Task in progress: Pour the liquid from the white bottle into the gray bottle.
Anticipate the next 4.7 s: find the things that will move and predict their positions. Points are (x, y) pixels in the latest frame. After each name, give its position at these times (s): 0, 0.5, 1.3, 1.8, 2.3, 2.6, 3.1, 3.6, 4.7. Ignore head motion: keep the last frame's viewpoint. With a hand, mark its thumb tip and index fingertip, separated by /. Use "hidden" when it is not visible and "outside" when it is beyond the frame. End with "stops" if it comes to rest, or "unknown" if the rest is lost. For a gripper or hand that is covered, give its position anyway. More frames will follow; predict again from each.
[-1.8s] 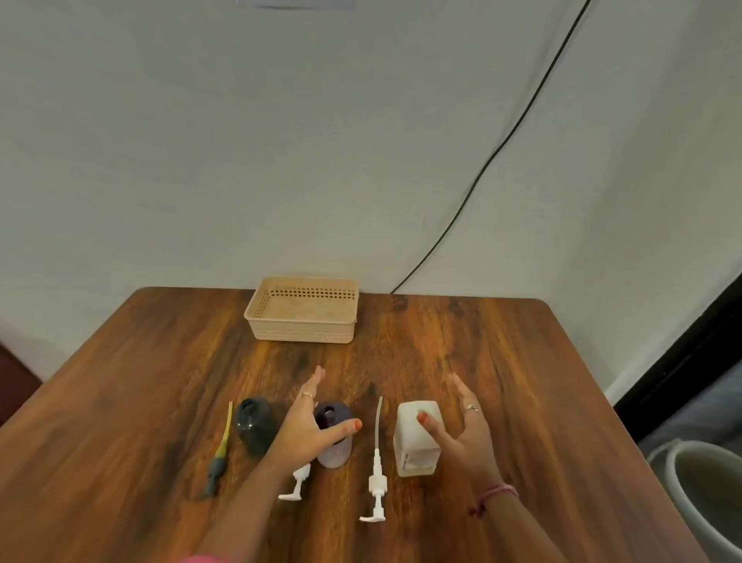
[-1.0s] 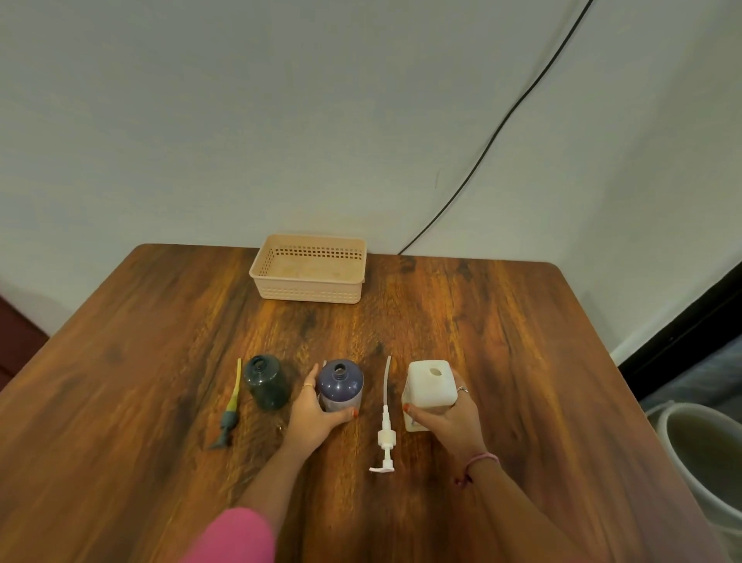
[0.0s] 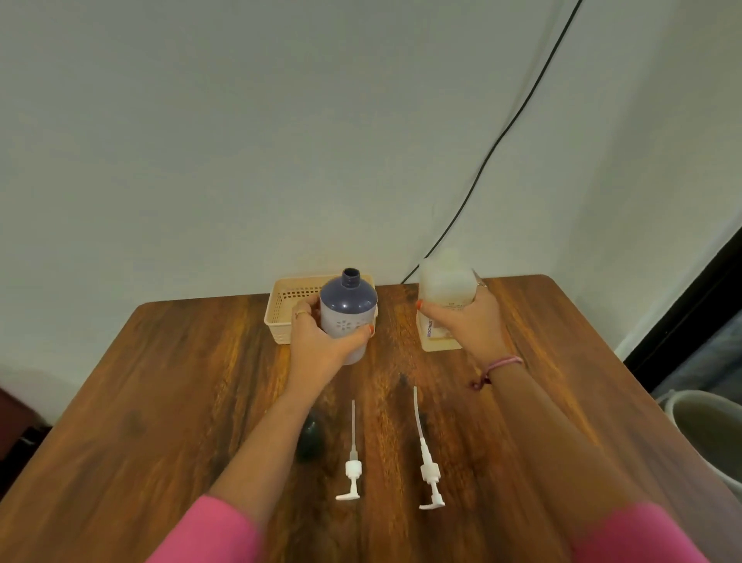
white square bottle: (445, 301) (424, 191) (408, 141) (407, 139) (409, 139) (410, 140) (408, 140) (407, 142) (414, 143)
gray bottle with dark top: (348, 316) (337, 223) (331, 203) (328, 204) (330, 209) (332, 211) (331, 213) (329, 216) (334, 220)
left hand: (371, 328)/(330, 292) (369, 234)/(315, 191) (366, 217)/(308, 171) (362, 217)/(306, 171) (366, 224)/(309, 178) (365, 225)/(308, 180) (364, 226)/(308, 182) (362, 229)/(305, 186) (368, 233)/(311, 190)
right hand: (419, 306)/(442, 279) (391, 207)/(419, 142) (394, 190)/(403, 83) (396, 192)/(396, 82) (402, 193)/(397, 85) (403, 192)/(398, 83) (401, 191)/(394, 85) (402, 192)/(393, 85) (409, 194)/(397, 89)

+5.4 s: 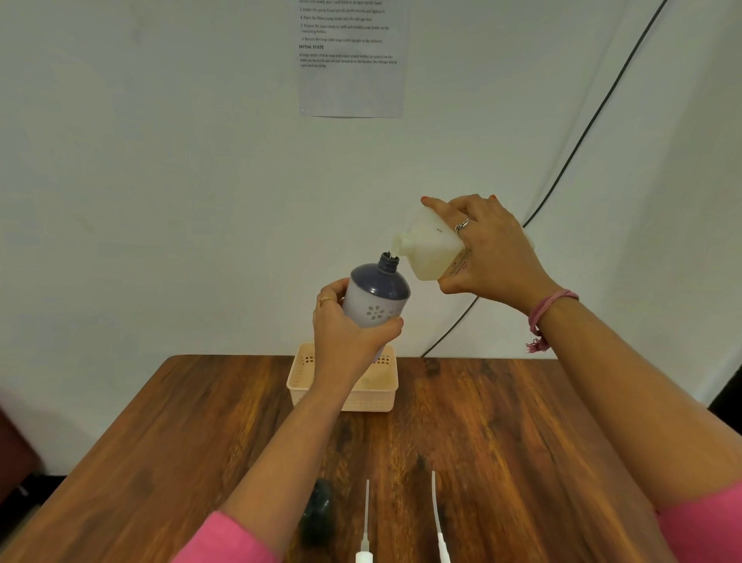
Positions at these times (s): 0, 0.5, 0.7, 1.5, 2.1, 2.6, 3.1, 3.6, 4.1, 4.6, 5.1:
white square bottle: (449, 245) (451, 246) (451, 247) (453, 247) (452, 248) (453, 248) (455, 248) (458, 249) (460, 253) (459, 269) (465, 273)
gray bottle with dark top: (374, 306) (376, 309) (376, 309) (380, 309) (380, 311) (379, 311) (380, 313) (383, 315) (385, 318) (393, 325) (397, 328)
left hand: (404, 321)/(356, 280) (405, 323)/(357, 282) (405, 322)/(357, 283) (406, 321)/(361, 283) (407, 322)/(361, 284) (406, 323)/(359, 285) (407, 324)/(360, 286) (410, 327)/(363, 289) (413, 329)/(365, 290) (421, 336)/(373, 298) (426, 340)/(379, 301)
right hand: (442, 282)/(432, 199) (442, 284)/(432, 202) (442, 285)/(432, 204) (443, 283)/(433, 203) (444, 284)/(433, 204) (444, 285)/(432, 205) (446, 286)/(433, 206) (448, 287)/(435, 206) (448, 292)/(439, 209) (452, 303)/(447, 222) (458, 309)/(455, 229)

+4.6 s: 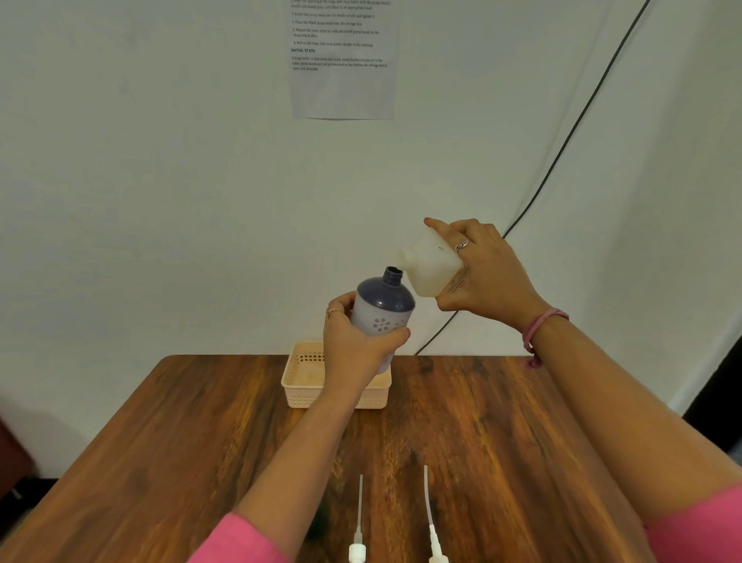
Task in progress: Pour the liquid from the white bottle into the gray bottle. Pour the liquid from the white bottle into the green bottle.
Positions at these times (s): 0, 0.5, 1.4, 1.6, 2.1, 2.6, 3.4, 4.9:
white square bottle: (445, 265) (452, 269) (500, 350) (502, 383) (490, 442) (488, 470) (483, 457) (436, 331)
gray bottle with dark top: (381, 319) (386, 322) (415, 391) (416, 424) (410, 484) (405, 508) (400, 513) (400, 513)
green translucent bottle: (317, 521) (317, 521) (317, 521) (317, 521) (317, 521) (317, 521) (317, 521) (368, 354)
left hand: (409, 330)/(362, 294) (414, 334)/(369, 297) (436, 405)/(397, 364) (436, 436)/(396, 394) (430, 501)/(389, 456) (427, 524)/(382, 484) (341, 554)/(300, 527) (394, 365)/(355, 327)
right hand: (439, 298)/(434, 220) (445, 304)/(442, 226) (474, 367)/(497, 309) (477, 396)/(499, 340) (469, 456)/(491, 408) (466, 484)/(487, 436) (462, 468)/(485, 423) (418, 354)/(433, 288)

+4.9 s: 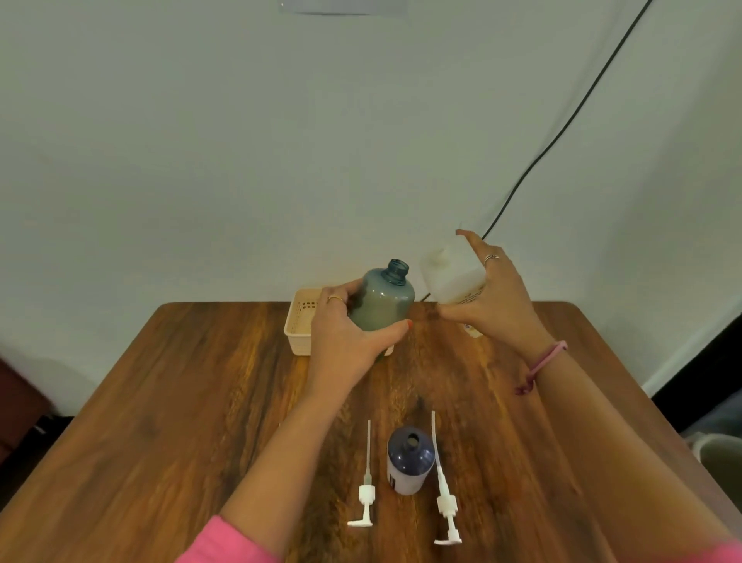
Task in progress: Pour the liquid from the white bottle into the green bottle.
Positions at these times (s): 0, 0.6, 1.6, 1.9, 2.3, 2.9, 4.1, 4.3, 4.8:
white square bottle: (457, 280) (463, 203) (472, 184) (474, 181) (475, 180) stops
green translucent bottle: (380, 306) (389, 253) (384, 251) (383, 251) (383, 253) (380, 253) stops
left hand: (410, 319)/(365, 275) (422, 271)/(371, 225) (420, 268)/(367, 224) (420, 267)/(364, 223) (417, 269)/(363, 225) (416, 267)/(362, 224) (411, 271)/(359, 229) stops
right hand: (436, 306)/(455, 230) (449, 248)/(453, 148) (457, 232)/(445, 135) (456, 230)/(444, 133) (455, 229)/(442, 132) (455, 228)/(440, 130) stops

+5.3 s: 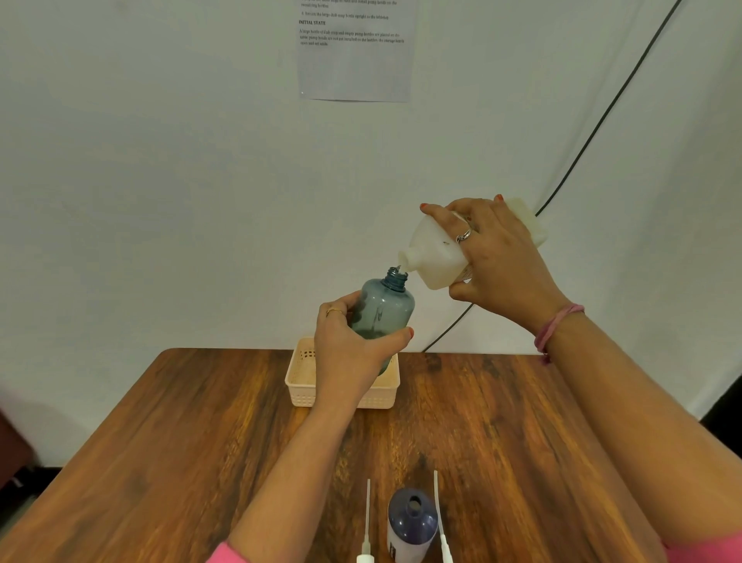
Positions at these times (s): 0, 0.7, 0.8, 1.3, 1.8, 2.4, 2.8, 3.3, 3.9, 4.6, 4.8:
left hand: (412, 330)/(363, 290) (411, 331)/(363, 291) (411, 332)/(363, 292) (410, 336)/(361, 295) (410, 337)/(362, 297) (410, 341)/(362, 299) stops

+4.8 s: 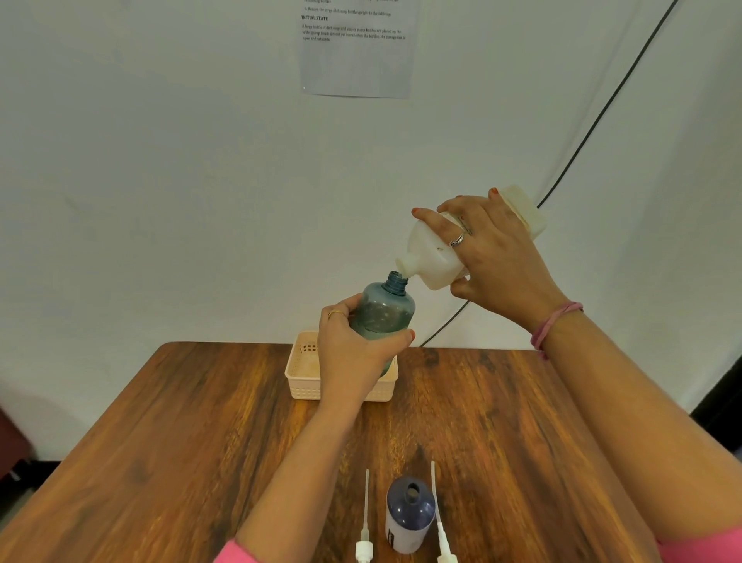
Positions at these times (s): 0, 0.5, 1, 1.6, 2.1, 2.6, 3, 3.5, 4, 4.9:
white square bottle: (466, 239) (467, 238) (470, 240) (445, 273) (447, 306) (452, 360) (448, 399) (451, 424) (462, 442) (499, 501)
green translucent bottle: (383, 319) (383, 320) (386, 321) (386, 326) (372, 338) (338, 389) (320, 449) (319, 486) (315, 494) (315, 498)
left hand: (414, 335)/(369, 293) (416, 336)/(370, 294) (419, 336)/(371, 294) (416, 337)/(370, 298) (400, 352)/(356, 313) (363, 404)/(324, 368) (341, 468)/(311, 431) (338, 505)/(309, 470) (335, 514)/(307, 475) (325, 544)/(282, 498)
right hand: (455, 278)/(427, 206) (456, 276)/(426, 204) (457, 278)/(431, 204) (435, 311)/(437, 225) (424, 336)/(452, 260) (424, 379)/(457, 317) (424, 417)/(456, 357) (430, 442)/(459, 388) (440, 457)/(470, 405) (480, 516)/(517, 478)

